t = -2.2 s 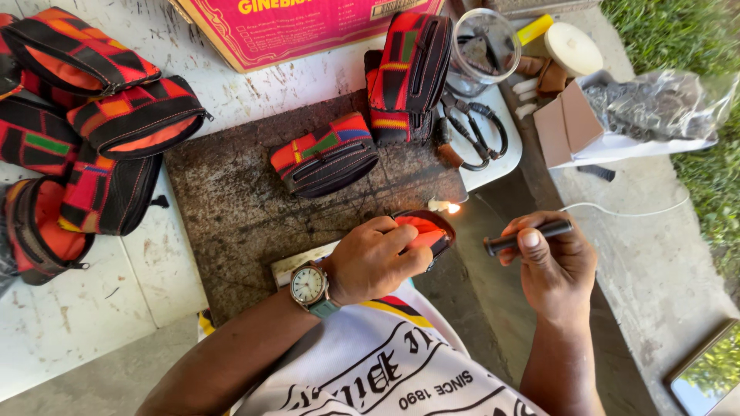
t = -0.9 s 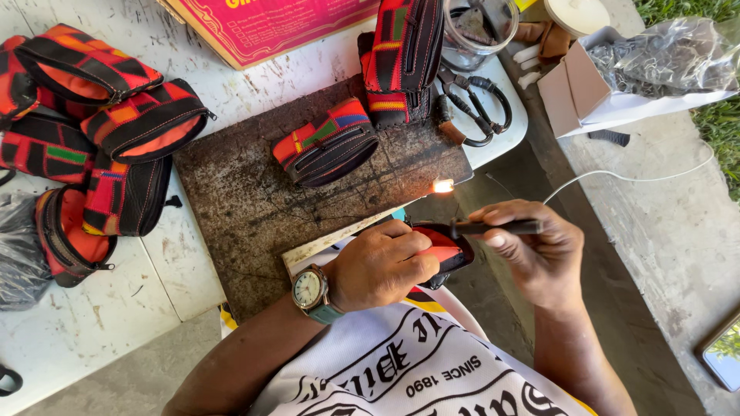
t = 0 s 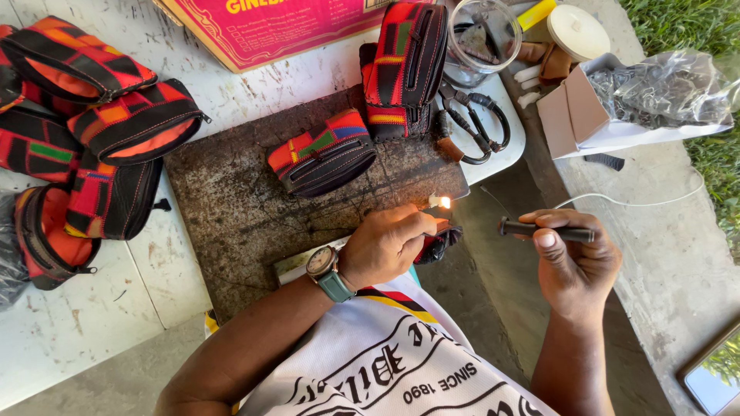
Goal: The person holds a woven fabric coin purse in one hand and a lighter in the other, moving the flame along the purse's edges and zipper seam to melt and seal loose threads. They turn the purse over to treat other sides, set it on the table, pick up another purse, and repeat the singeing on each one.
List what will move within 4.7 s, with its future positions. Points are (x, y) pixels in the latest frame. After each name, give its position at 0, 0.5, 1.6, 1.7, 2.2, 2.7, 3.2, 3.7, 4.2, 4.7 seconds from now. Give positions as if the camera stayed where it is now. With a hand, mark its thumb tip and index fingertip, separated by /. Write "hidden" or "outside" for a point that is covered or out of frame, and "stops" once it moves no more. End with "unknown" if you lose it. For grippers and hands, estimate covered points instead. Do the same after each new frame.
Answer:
red patterned woven coin purse: (437, 240) (439, 232) (403, 253) (391, 250) (332, 218) (342, 227) (352, 223) (343, 178) (366, 174) (420, 217)
black cylindrical lighter-like tool: (546, 231) (543, 230) (467, 251) (456, 243) (466, 213) (386, 186) hidden hidden hidden hidden
left hand: (425, 233)/(431, 228) (425, 224)/(429, 217) (390, 286)/(400, 279) (381, 279)/(388, 279) (319, 240)/(317, 247) (309, 205)/(296, 195) (312, 240)/(343, 206) (323, 211)/(322, 150) (338, 187)/(356, 183) (367, 221)/(355, 187)
right hand: (542, 236)/(549, 224) (538, 235)/(542, 228) (449, 258)/(456, 245) (438, 252)/(444, 239) (462, 213)/(459, 194) (384, 195)/(367, 195) (371, 160)/(358, 168) (376, 204)/(370, 183) (395, 193)/(394, 192) (466, 235)/(439, 237)

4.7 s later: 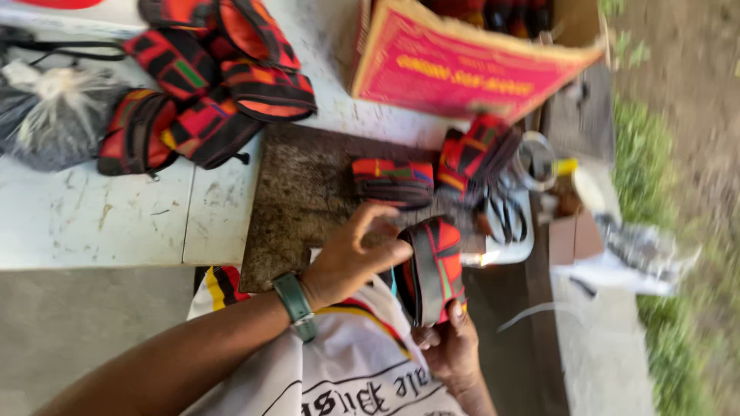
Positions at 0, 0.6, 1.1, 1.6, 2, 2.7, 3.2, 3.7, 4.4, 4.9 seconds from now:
red patterned woven coin purse: (431, 270) (446, 332) (447, 328) (453, 338) (444, 350) (446, 334) (448, 320) (450, 306) stops
black cylindrical lighter-like tool: hidden hidden hidden (495, 359) (492, 348) (490, 329) (486, 306) (494, 291) stops
left hand: (398, 251)/(393, 222) (455, 314)/(439, 289) (447, 309)/(436, 289) (435, 325)/(438, 289) (430, 319)/(430, 285) (442, 336)/(441, 290) (444, 304)/(436, 293) (446, 293)/(437, 281) (444, 294)/(437, 278) (443, 292)/(437, 274)
right hand: (459, 304)/(431, 299) (441, 368)/(443, 352) (437, 360)/(446, 347) (469, 374)/(482, 349) (468, 371)/(475, 342) (470, 352)/(472, 324) (457, 315)/(468, 307) (461, 298)/(479, 290) stops

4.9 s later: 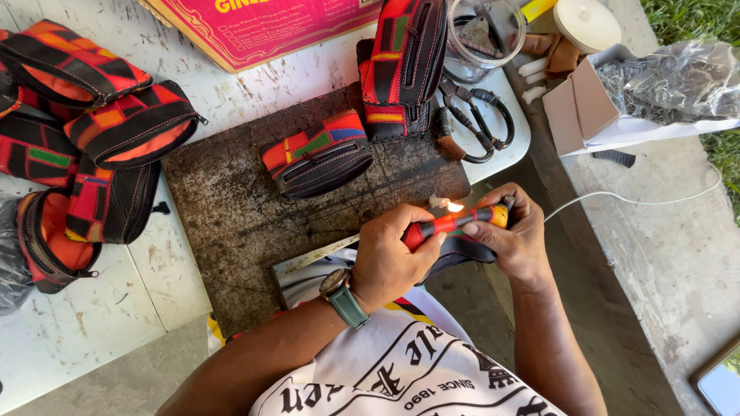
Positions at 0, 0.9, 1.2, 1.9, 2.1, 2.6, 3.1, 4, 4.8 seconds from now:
red patterned woven coin purse: (454, 237) (445, 235) (444, 237) (442, 251) (441, 251) (438, 252) (437, 251) (451, 254) (333, 187)
black cylindrical lighter-like tool: (505, 202) (496, 208) (494, 209) (491, 215) (490, 216) (492, 219) (487, 220) (499, 244) (394, 202)
left hand: (443, 234)/(429, 218) (435, 235)/(419, 224) (437, 232)/(421, 222) (446, 236)/(430, 230) (442, 235)/(427, 230) (443, 231)/(424, 227) (440, 238)/(421, 231) (440, 276)/(438, 241) (267, 193)/(242, 156)
right hand: (468, 228)/(486, 205) (464, 220)/(477, 209) (464, 219)/(474, 206) (460, 221)/(470, 214) (458, 221)/(467, 214) (460, 221)/(469, 217) (456, 223)/(465, 214) (460, 259)/(474, 237) (356, 210)/(363, 184)

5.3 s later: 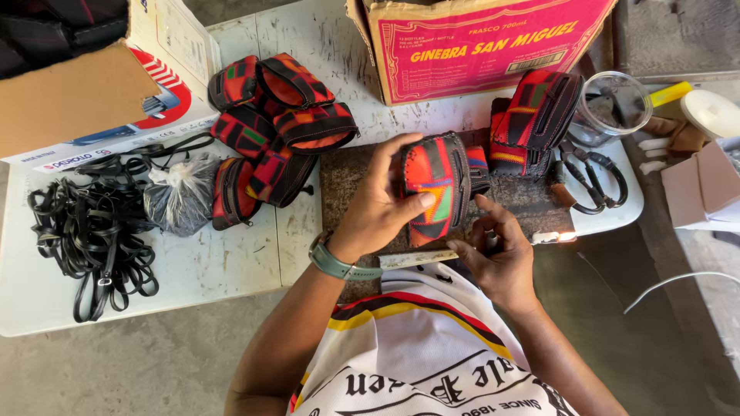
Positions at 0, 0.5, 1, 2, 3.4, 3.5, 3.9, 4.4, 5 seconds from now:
red patterned woven coin purse: (436, 187) (438, 192) (435, 192) (434, 223) (475, 234) (468, 224) (458, 224) (445, 227) (348, 184)
black cylindrical lighter-like tool: (490, 240) (498, 241) (498, 236) (496, 240) (535, 280) (530, 278) (505, 255) (490, 257) (483, 248)
left hand: (432, 198)/(416, 138) (432, 190)/(411, 136) (433, 184)/(408, 140) (433, 173)/(422, 173) (454, 260)/(462, 256) (450, 259)/(457, 260) (449, 275)/(455, 278) (432, 221)/(410, 166) (332, 165)/(324, 138)
right hand: (451, 245)/(477, 198) (458, 248)/(487, 200) (459, 242)/(474, 209) (476, 240)/(475, 239) (492, 288)/(510, 258) (502, 287)/(503, 255) (490, 262)/(488, 249) (471, 267)/(473, 257) (450, 256)/(451, 230)

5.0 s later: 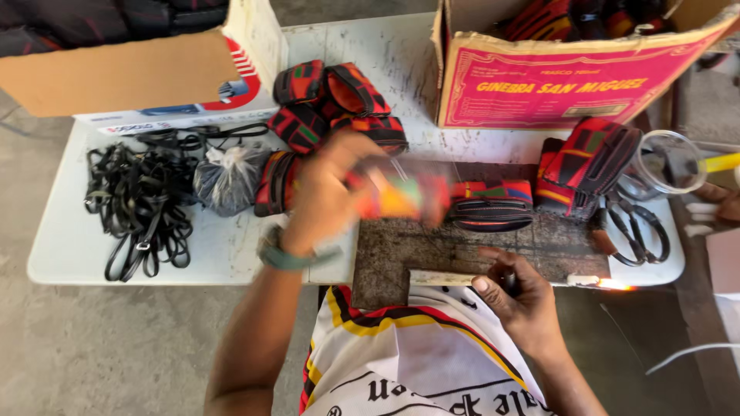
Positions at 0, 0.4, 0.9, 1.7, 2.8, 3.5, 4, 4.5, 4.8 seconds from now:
red patterned woven coin purse: (399, 194) (411, 101) stops
black cylindrical lighter-like tool: (510, 281) (497, 292) (501, 289) (493, 254) (562, 352) (616, 369) (610, 363) (611, 364) (616, 365)
red patterned woven coin purse: (490, 205) (490, 205) (500, 211) (457, 257) (531, 329) (570, 328) (568, 329) (572, 329) (577, 328)
red patterned woven coin purse: (357, 90) (345, 81) (364, 83) stops
left hand: (383, 173)/(382, 147) (396, 91)/(377, 77) (468, 216)/(467, 198) (448, 258)/(446, 247) (514, 322)/(518, 317) (556, 320)/(547, 311) (546, 331)/(538, 324) (551, 333)/(541, 327) (563, 329)/(548, 317)
right hand: (475, 283)/(480, 258) (467, 297)/(471, 277) (466, 281)/(483, 251) (469, 274)/(472, 253) (531, 353)/(545, 341) (580, 349)/(598, 355) (574, 348)/(596, 351) (577, 347)/(601, 351) (583, 347)/(605, 353)

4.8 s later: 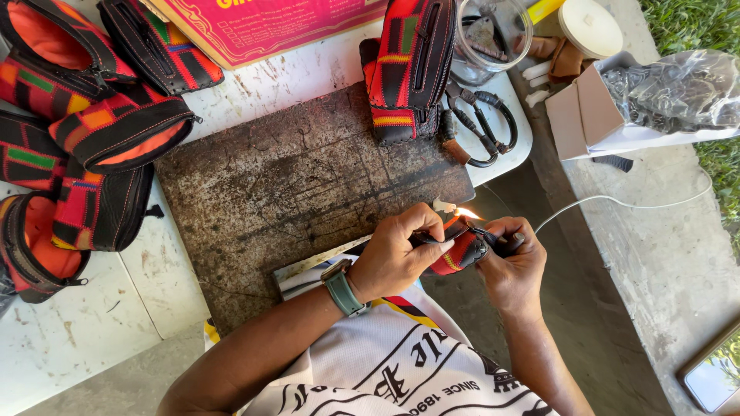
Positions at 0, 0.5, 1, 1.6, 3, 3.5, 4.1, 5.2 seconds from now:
black cylindrical lighter-like tool: (502, 244) (496, 242) (499, 251) (433, 277) (416, 255) (406, 272) (425, 232) hidden
red patterned woven coin purse: (457, 246) (449, 249) (451, 253) (379, 275) (300, 166) (299, 167) (321, 173) (343, 196)
left hand: (449, 244)/(433, 238) (440, 247)/(424, 243) (438, 255)/(424, 249) (368, 307)/(363, 304) (297, 185)/(287, 185) (298, 202)/(283, 196) (306, 209)/(307, 197) (321, 229)/(305, 216)
right hand: (474, 239)/(491, 237) (466, 239)/(484, 237) (468, 247)/(489, 244) (405, 283)/(418, 263) (387, 259)/(407, 275) (372, 275)/(391, 261) (374, 240)/(385, 206) (396, 182)/(386, 206)

